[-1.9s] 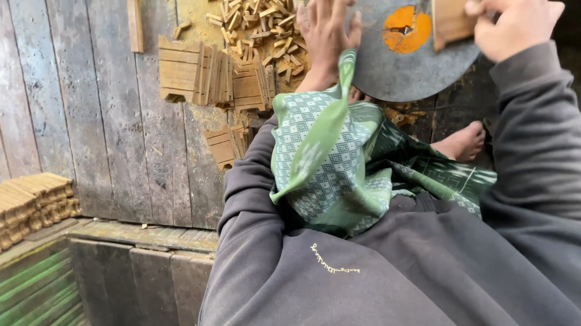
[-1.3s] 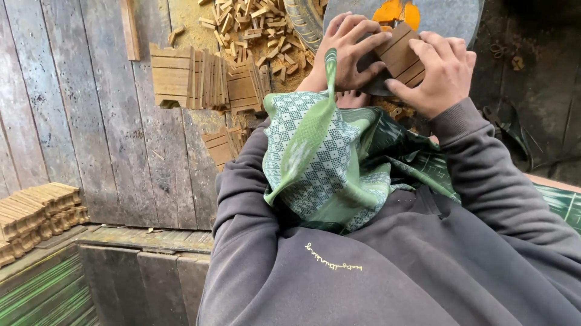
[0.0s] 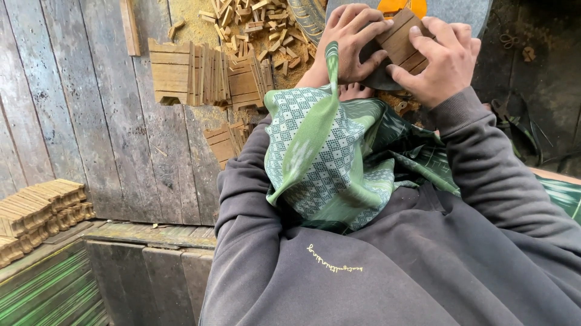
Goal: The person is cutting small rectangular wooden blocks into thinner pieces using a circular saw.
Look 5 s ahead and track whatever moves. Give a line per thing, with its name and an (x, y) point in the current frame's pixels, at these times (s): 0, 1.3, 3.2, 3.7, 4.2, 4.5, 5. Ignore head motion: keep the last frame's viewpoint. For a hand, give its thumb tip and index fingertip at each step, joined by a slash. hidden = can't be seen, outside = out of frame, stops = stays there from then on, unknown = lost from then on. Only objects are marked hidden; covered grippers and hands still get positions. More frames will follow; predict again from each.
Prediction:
dark brown grooved wooden block: (405, 41) (413, 30) (417, 10) (417, 7) (415, 3) outside outside
left hand: (387, 50)/(390, 22) (385, 37)/(392, 19) unknown
right hand: (391, 68)/(412, 36) (407, 55)/(416, 23) (413, 26)/outside (411, 21)/outside (416, 9)/outside outside outside

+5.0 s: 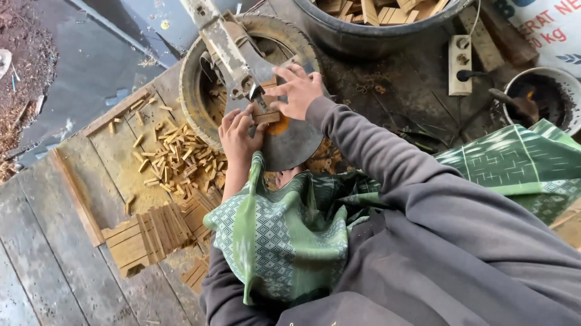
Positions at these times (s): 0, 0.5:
left hand: (264, 123)/(251, 128) (263, 120)/(250, 106)

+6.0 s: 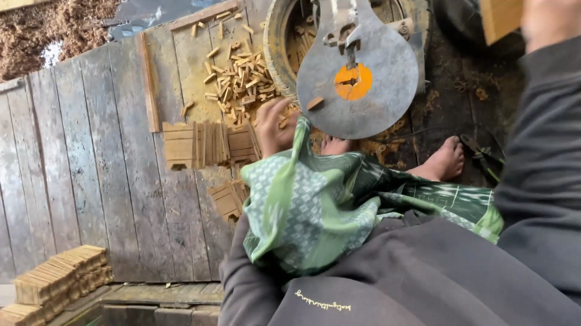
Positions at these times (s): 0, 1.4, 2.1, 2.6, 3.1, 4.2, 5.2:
light brown grooved wooden block: (502, 16) (354, 107) (351, 107) (350, 105) (351, 103) (360, 88) (357, 80)
left hand: (293, 113)/(288, 101) (340, 111)/(340, 92) (337, 109)/(338, 92) (336, 106)/(338, 89) (335, 104)/(337, 88) (349, 103)/(344, 76) (349, 97)/(340, 72)
right hand: (492, 4)/(509, 7) (345, 128)/(357, 101) (342, 126)/(355, 101) (341, 123)/(354, 100) (341, 120)/(353, 98) (357, 106)/(359, 83) (355, 98)/(357, 76)

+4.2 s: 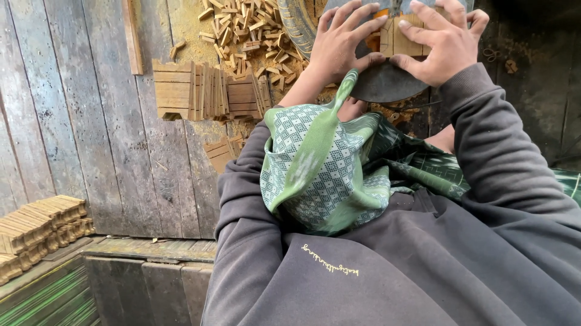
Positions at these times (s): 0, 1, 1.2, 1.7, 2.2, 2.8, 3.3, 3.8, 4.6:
light brown grooved wooden block: (402, 36) (401, 26) (400, 24) (399, 22) (398, 19) (387, 16) (380, 15) (383, 32) (389, 63)
left hand: (384, 56)/(386, 18) (386, 48)/(381, 13) (385, 46)/(382, 12) (383, 41)/(380, 8) (383, 41)/(379, 5) (374, 32)/(356, 29) (373, 30)/(369, 6) (357, 29)/(349, 24) (372, 72)/(375, 46)
right hand: (395, 60)/(402, 30) (393, 49)/(400, 21) (392, 48)/(401, 21) (391, 44)/(401, 16) (392, 36)/(403, 16) (395, 22)/(405, 11) (398, 14)/(406, 4) unknown

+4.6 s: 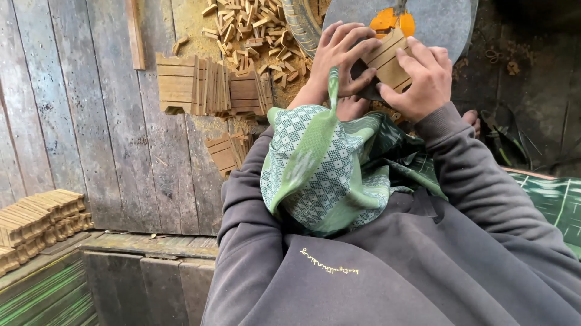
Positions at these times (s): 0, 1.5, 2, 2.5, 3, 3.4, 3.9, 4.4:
light brown grooved wooden block: (393, 60) (388, 58) (397, 53) (409, 43) (409, 37) (408, 33) (408, 28) (408, 25)
left hand: (376, 69)/(380, 43) (373, 67)/(375, 42) (370, 61)/(380, 43) (390, 67)/(389, 23) (391, 63)/(384, 21) (392, 60)/(384, 18) (392, 56)/(383, 14) (392, 52)/(381, 16)
right hand: (382, 84)/(398, 51) (379, 80)/(393, 51) (394, 78)/(400, 48) (398, 68)/(407, 37) (398, 59)/(408, 32) (397, 56)/(407, 28) (397, 51)/(406, 22) (395, 47)/(406, 18)

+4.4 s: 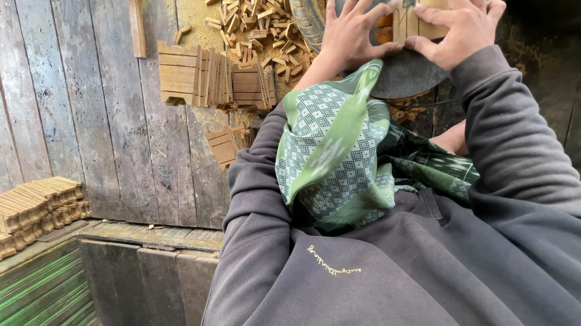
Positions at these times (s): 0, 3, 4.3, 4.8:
left hand: (402, 46)/(392, 8) (312, 121)/(307, 114) (256, 99)/(240, 87) (269, 98)/(254, 88)

